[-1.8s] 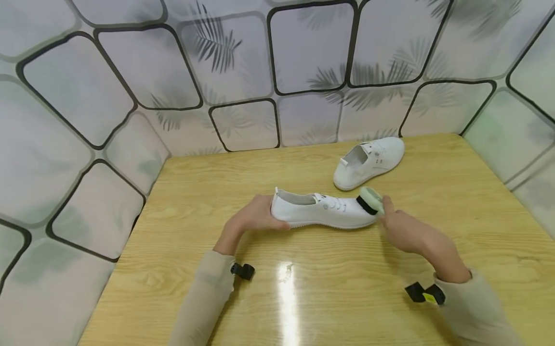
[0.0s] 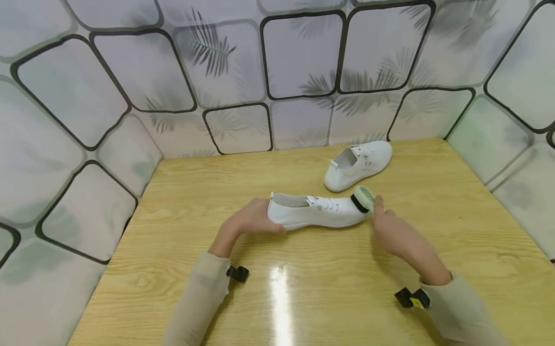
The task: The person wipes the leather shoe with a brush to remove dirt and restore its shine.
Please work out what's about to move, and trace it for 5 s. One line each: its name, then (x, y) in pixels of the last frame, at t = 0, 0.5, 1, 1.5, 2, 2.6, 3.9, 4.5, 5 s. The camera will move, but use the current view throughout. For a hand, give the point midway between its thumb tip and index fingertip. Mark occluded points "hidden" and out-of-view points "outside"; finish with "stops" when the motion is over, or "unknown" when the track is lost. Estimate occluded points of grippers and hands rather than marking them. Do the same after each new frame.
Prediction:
pale green shoe brush: (365, 201) (368, 202) (369, 205) (371, 206) (370, 207) (370, 203) (353, 198) (359, 203) (360, 216)
right hand: (373, 210) (376, 209) (377, 211) (376, 209) (377, 210) (376, 205) (363, 197) (368, 203) (367, 215)

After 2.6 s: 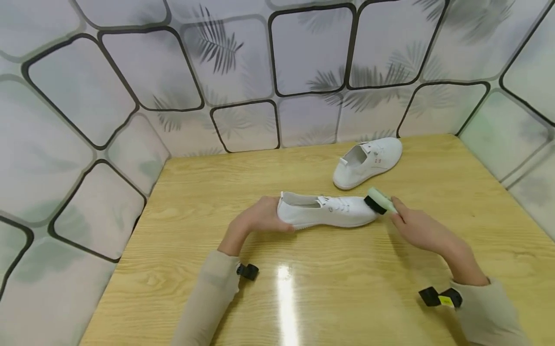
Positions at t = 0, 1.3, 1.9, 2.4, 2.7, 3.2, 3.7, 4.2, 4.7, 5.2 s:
pale green shoe brush: (381, 202) (363, 196) (370, 202) (370, 215) (383, 215) (383, 215) (397, 205) (396, 196) (382, 195) (373, 198)
left hand: (294, 219) (293, 217) (294, 219) (293, 219) (290, 222) (289, 224) (289, 226) (291, 224) (296, 216) (283, 208)
right hand: (387, 203) (374, 195) (379, 201) (378, 214) (383, 215) (385, 215) (398, 206) (398, 199) (389, 199) (384, 201)

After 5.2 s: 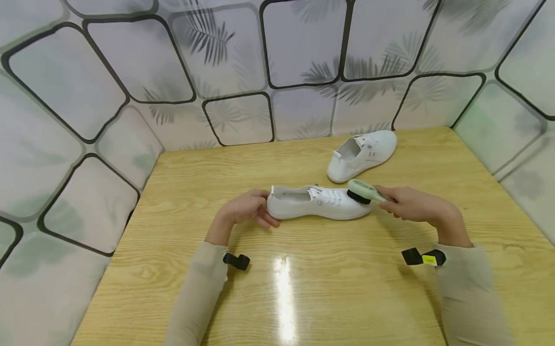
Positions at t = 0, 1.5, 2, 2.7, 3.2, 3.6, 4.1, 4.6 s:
pale green shoe brush: (366, 192) (370, 181) (369, 191) (359, 195) (361, 189) (357, 193) (343, 200) (346, 204)
left hand: (276, 203) (276, 190) stops
right hand: (377, 195) (378, 186) (374, 194) (364, 194) (367, 193) (364, 196) (353, 200) (354, 201)

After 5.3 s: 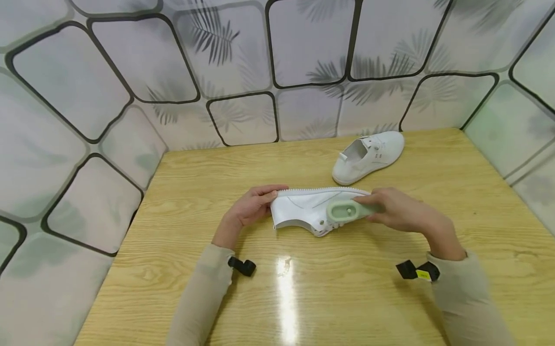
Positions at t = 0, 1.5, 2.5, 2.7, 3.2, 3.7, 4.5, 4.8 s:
pale green shoe brush: (350, 210) (340, 196) (334, 211) (342, 194) (336, 197) (331, 200) (327, 198) (334, 193)
right hand: (361, 207) (350, 199) (345, 207) (349, 199) (347, 199) (343, 201) stops

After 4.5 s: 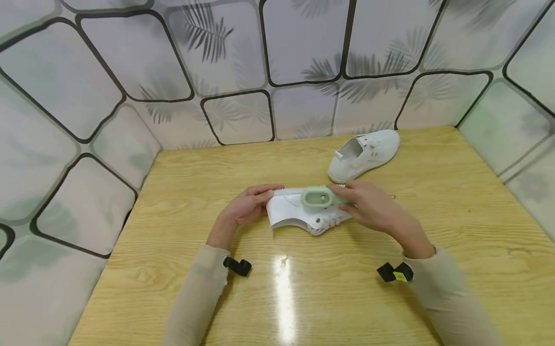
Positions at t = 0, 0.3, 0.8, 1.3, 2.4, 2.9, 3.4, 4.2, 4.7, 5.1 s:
white leather shoe: (317, 211) (316, 209) (316, 211) (315, 211) (316, 208) (322, 201) stops
pale green shoe brush: (323, 197) (331, 192) (323, 199) (322, 200) (332, 196) (282, 205) (343, 199) (350, 202) (345, 202) (339, 186)
right hand: (337, 198) (339, 197) (335, 202) (335, 200) (338, 196) (298, 203) (344, 201) (355, 204) (352, 203) (348, 187)

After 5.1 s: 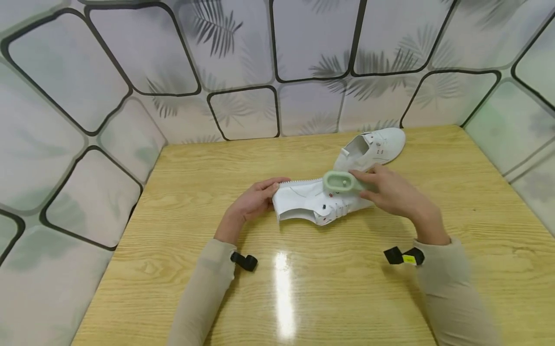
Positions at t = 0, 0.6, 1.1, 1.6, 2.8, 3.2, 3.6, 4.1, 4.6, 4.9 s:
pale green shoe brush: (346, 184) (318, 186) (333, 193) hidden (306, 195) (359, 188) (296, 193) (354, 181) (306, 190) (362, 184)
right hand: (354, 185) (328, 185) (345, 192) unknown

